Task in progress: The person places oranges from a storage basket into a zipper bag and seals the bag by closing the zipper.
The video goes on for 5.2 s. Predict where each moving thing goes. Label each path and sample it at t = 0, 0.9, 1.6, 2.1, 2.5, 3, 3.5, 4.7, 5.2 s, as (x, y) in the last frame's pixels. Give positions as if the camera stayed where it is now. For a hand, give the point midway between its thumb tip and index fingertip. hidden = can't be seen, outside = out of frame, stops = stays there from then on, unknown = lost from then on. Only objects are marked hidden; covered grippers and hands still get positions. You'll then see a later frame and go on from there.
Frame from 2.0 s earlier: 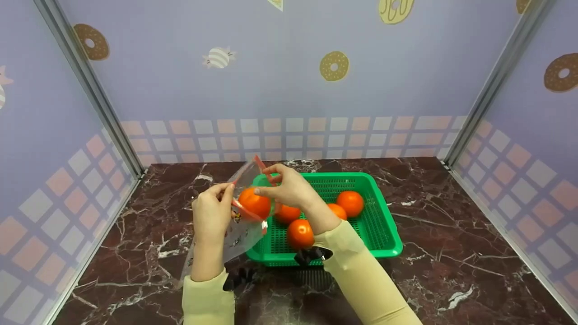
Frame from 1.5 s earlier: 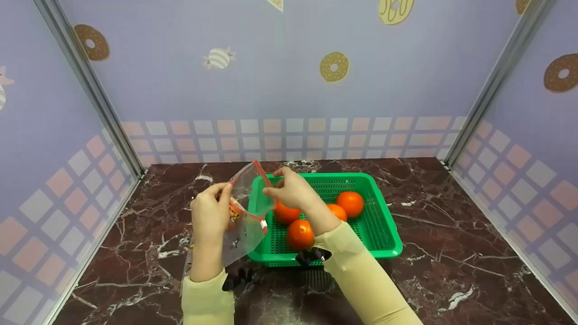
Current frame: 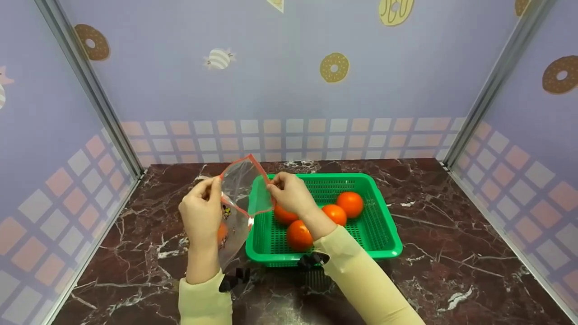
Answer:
right hand: (265, 184) (271, 184) (278, 196) (282, 205) (285, 213) (285, 221) (287, 229) (286, 222) (287, 217)

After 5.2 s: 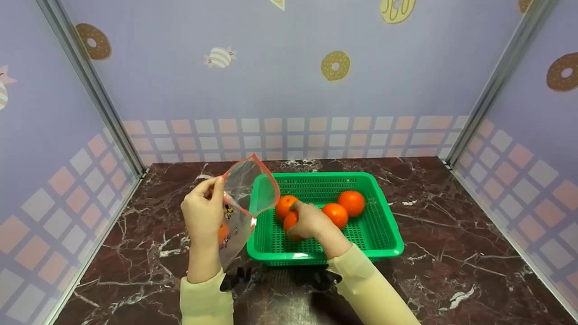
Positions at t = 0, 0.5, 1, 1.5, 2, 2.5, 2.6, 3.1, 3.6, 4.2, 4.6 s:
orange: (297, 226) (296, 221) (294, 214) (292, 207) (293, 199) (294, 193) (294, 193) (296, 187) (294, 181) (286, 179) (276, 182)
right hand: (288, 216) (286, 211) (285, 204) (285, 198) (287, 189) (288, 183) (288, 182) (290, 177) (288, 170) (280, 168) (269, 172)

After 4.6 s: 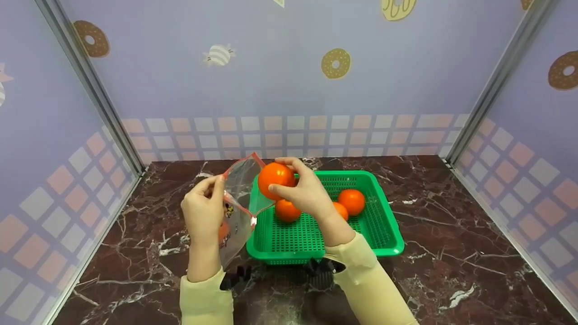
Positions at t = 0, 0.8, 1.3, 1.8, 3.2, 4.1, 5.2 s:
orange: (276, 181) (265, 188) (225, 209) stops
right hand: (269, 170) (257, 177) (257, 178) (258, 179) (269, 183) (286, 191) (310, 200)

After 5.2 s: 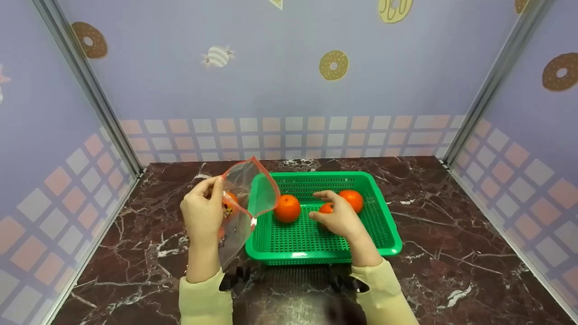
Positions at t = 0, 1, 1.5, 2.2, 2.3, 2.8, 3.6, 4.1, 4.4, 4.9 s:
orange: (331, 216) (330, 216) (330, 217) (333, 226) (333, 227) (332, 228) (329, 223) (328, 219) (327, 217) (325, 212)
right hand: (308, 200) (321, 212) (320, 215) (328, 213) (326, 216) (326, 220) (324, 214) (323, 210) (322, 208) (320, 202)

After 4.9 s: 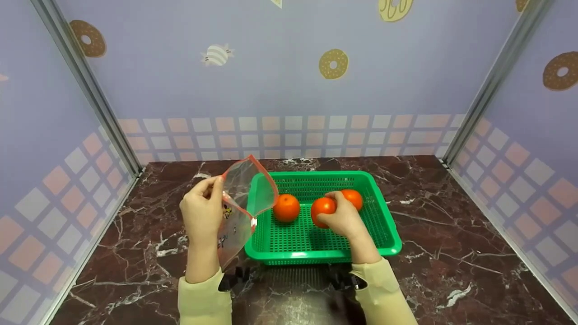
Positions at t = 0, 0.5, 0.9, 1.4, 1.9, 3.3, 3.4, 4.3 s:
orange: (325, 212) (324, 207) (323, 204) (321, 202) (319, 198) (312, 188) (311, 188) (301, 185)
right hand: (320, 201) (319, 197) (319, 195) (319, 191) (318, 188) (309, 177) (308, 178) (297, 175)

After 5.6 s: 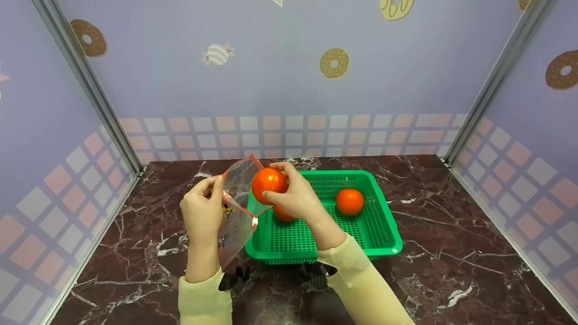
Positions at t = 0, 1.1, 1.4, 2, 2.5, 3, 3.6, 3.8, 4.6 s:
orange: (269, 186) (228, 221) stops
right hand: (264, 176) (263, 179) (263, 180) (265, 179) (271, 177) (278, 177) (288, 175) (291, 175) (303, 173)

